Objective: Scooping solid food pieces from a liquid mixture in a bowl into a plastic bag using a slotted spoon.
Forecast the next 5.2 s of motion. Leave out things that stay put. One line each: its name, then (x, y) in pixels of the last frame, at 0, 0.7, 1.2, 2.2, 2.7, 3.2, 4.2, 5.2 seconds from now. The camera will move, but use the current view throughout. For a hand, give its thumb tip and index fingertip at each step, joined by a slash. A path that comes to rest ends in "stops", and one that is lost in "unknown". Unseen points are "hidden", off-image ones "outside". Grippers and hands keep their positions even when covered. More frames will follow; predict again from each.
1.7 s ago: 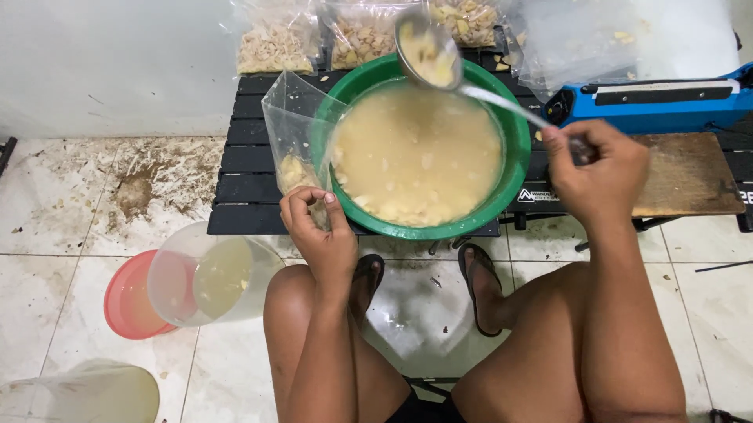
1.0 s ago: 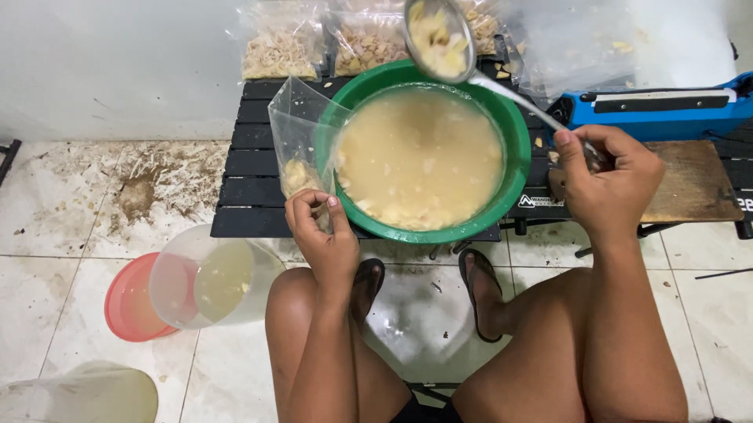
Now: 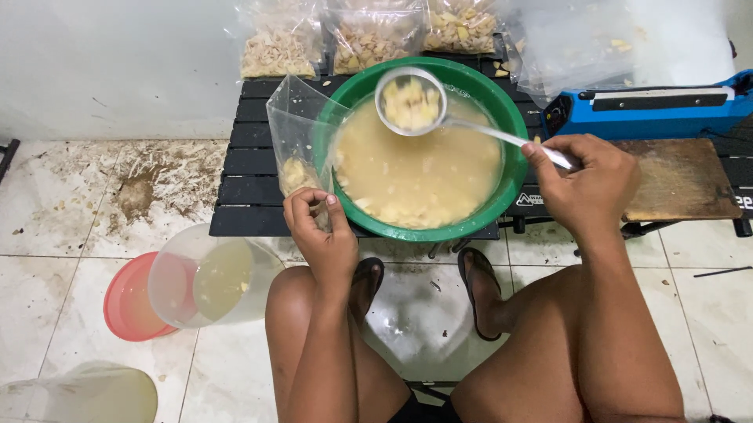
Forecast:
metal strainer ladle: (445, 120) (463, 78) (460, 85) (455, 122) (461, 110) (466, 101) (495, 64) (481, 75)
right hand: (533, 145)/(548, 142) (555, 137)/(565, 139) (555, 131)/(559, 141) (542, 149)/(556, 144) (548, 144)/(563, 141) (556, 142)/(572, 139) (584, 125)/(591, 136) (573, 126)/(579, 134)

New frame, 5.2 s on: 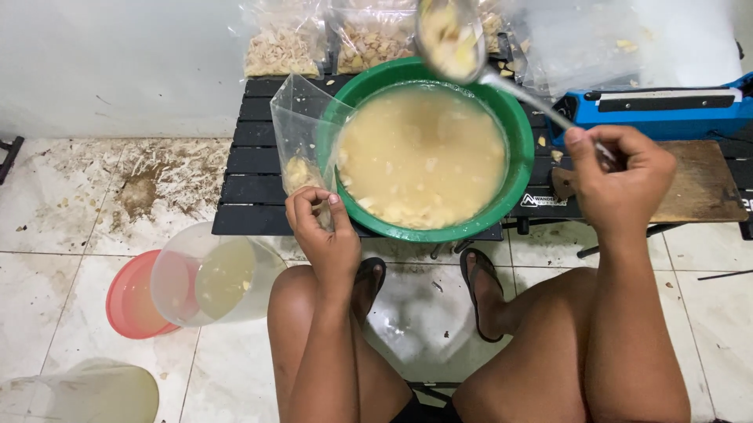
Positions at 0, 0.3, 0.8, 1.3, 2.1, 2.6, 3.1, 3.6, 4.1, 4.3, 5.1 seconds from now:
metal strainer ladle: (485, 75) (482, 81) (484, 74) (493, 64) (466, 93) (475, 79) (475, 79) (497, 62) (480, 73) (465, 121) (480, 76)
right hand: (577, 126)/(583, 134) (576, 132)/(586, 138) (573, 131)/(583, 137) (573, 129)/(578, 139) (559, 136)/(574, 136) (570, 131)/(579, 134) (568, 134)/(579, 139) (577, 127)/(582, 138) (568, 130)/(577, 135) (546, 148)/(566, 148) (570, 128)/(579, 136)

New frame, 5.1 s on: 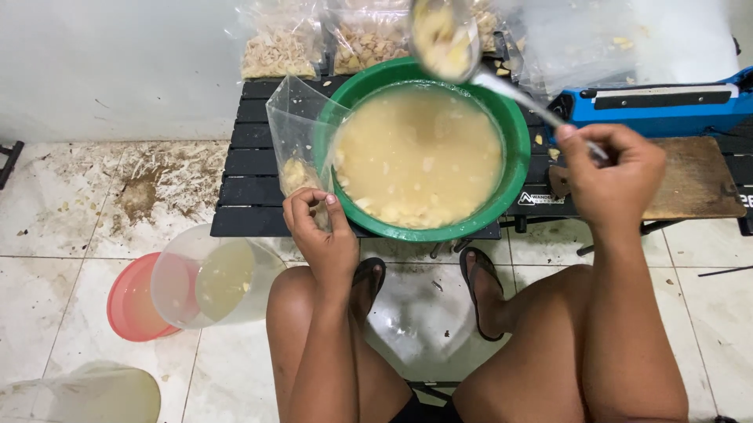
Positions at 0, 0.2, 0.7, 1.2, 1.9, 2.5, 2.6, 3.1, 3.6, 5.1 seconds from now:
metal strainer ladle: (476, 75) (462, 112) (463, 103) (463, 94) (469, 99) (461, 111) (463, 107) (461, 113) (461, 116) (302, 122)
clear plastic bag with food pieces: (301, 146) (300, 146) (301, 146) (289, 144) (267, 157) (265, 155) (265, 153) (274, 154) (268, 155) (259, 165)
left hand: (332, 199)/(327, 198) (332, 200)/(326, 198) (331, 200)/(327, 197) (320, 201)/(314, 199) (228, 183)/(221, 184) (225, 186)/(219, 185) (228, 187)/(223, 183) (249, 144)/(235, 112) (242, 149)/(219, 123) (247, 153)/(213, 121)
right hand: (568, 126)/(577, 134) (551, 146)/(568, 141) (555, 140)/(569, 142) (559, 137)/(570, 139) (559, 137)/(572, 141) (550, 142)/(567, 143) (553, 139)/(570, 141) (547, 144)/(564, 146) (551, 148)/(564, 147) (388, 69)/(393, 51)

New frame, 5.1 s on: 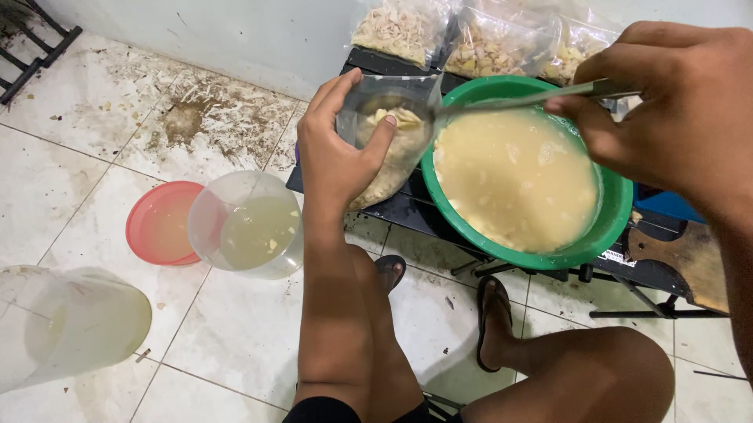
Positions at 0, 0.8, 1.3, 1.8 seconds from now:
metal strainer ladle: (445, 110) (452, 93) (443, 90) (427, 93)
clear plastic bag with food pieces: (388, 139) (395, 136) (367, 139) (367, 138)
left hand: (384, 122)/(361, 78) (408, 140)/(361, 97) (319, 117)/(315, 114) (315, 108)/(313, 105)
right hand: (568, 91)/(589, 77) (571, 94)/(593, 85) (573, 99)/(594, 85) (567, 87)/(574, 94)

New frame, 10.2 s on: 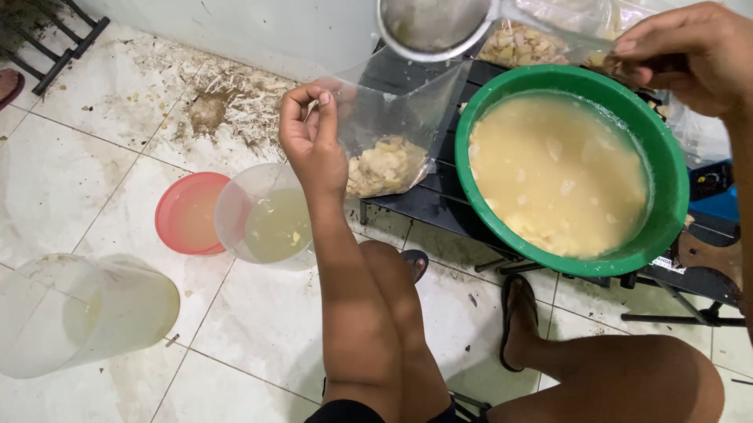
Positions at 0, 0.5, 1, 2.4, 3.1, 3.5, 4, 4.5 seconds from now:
metal strainer ladle: (499, 9) (547, 88) (587, 154) (581, 196) (602, 204) stops
clear plastic bag with food pieces: (388, 127) (393, 130) (398, 132) (431, 130) (487, 122) (508, 130) (596, 157) (687, 213)
left hand: (328, 98)/(325, 94) (326, 102)/(322, 96) (332, 96)/(327, 92) (376, 74)/(373, 82) (419, 29)/(409, 31) (451, 27)/(434, 26) (556, 17)/(543, 6) outside

